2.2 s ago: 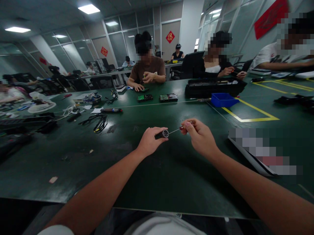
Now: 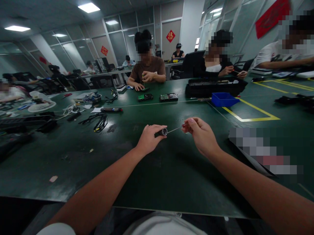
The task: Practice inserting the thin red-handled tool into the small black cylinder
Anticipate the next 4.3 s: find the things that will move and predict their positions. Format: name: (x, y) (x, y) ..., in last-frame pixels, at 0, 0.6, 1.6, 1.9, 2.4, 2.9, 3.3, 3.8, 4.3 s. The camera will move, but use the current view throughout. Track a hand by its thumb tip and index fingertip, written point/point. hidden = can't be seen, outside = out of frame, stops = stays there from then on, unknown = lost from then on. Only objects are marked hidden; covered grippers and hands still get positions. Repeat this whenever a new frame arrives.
small black cylinder: (161, 133) (162, 133) (163, 133) (163, 133) (162, 133) (162, 134) (159, 131) (164, 140) (167, 147)
left hand: (165, 136)/(167, 127) (166, 138)/(167, 128) (166, 137)/(169, 128) (167, 137)/(169, 128) (167, 138)/(167, 128) (166, 138)/(167, 128) (165, 134)/(163, 125) (173, 142)/(170, 139) (173, 151)/(173, 147)
right hand: (188, 118)/(184, 122) (182, 122)/(181, 127) (188, 118)/(185, 123) (183, 122)/(181, 125) (189, 120)/(186, 123) stops

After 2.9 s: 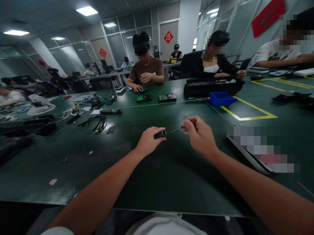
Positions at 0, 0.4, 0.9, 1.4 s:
small black cylinder: (160, 134) (158, 131) (163, 140) (166, 147)
left hand: (165, 138)/(166, 129) (163, 135)/(162, 125) (172, 142)/(169, 139) (172, 151)/(172, 147)

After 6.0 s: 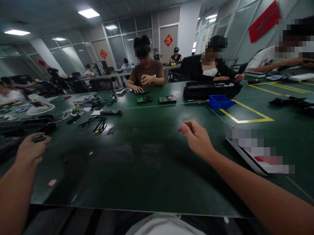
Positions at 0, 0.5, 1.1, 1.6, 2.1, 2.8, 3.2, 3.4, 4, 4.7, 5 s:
small black cylinder: hidden (138, 131) (162, 137) stops
right hand: (182, 124)/(180, 128) (176, 130)/(175, 132) (184, 122)/(181, 125) (182, 126)/(181, 128) (175, 134)/(180, 136) (181, 129)/(177, 129) (185, 120)/(181, 127) (186, 120)/(183, 126) (185, 124)/(181, 127) (179, 129)/(178, 131) (179, 130)/(176, 133)

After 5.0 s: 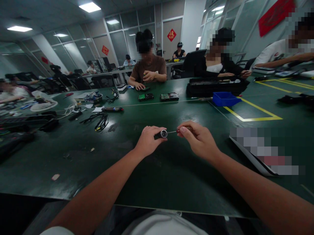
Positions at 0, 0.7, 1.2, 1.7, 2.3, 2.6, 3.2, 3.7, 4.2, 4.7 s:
right hand: (180, 128)/(177, 130) (188, 118)/(185, 124) (183, 123)/(182, 126) (181, 126)/(179, 127) (180, 126)/(179, 127) (181, 126)/(179, 127) (183, 124)/(181, 125) stops

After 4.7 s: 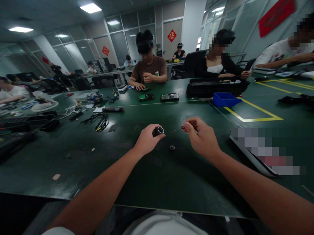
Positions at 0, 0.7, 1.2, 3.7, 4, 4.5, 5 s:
small black cylinder: (158, 131) (167, 144) (166, 143) hidden hidden hidden (32, 144)
left hand: (163, 135)/(162, 128) (175, 149)/(174, 141) (173, 144)/(171, 142) unknown

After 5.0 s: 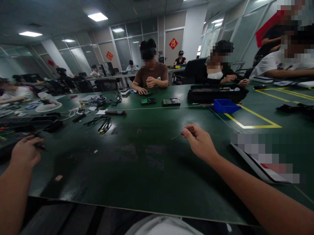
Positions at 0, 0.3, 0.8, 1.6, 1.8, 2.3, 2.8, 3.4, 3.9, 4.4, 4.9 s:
small black cylinder: (37, 144) (89, 128) (156, 128) (163, 136) stops
left hand: (51, 136)/(40, 136) (96, 127)/(94, 125) (162, 133)/(162, 126) (167, 142)/(169, 131) (167, 141)/(168, 131) (167, 141)/(167, 131) stops
right hand: (183, 129)/(182, 131) (185, 128)/(182, 130) (188, 126)/(186, 133) (184, 128)/(183, 129) (185, 127)/(184, 130) (183, 130)/(181, 131) (181, 131)/(186, 136) (183, 131)/(181, 135) (184, 130)/(182, 132) (189, 123)/(186, 128) (187, 128)/(184, 130)

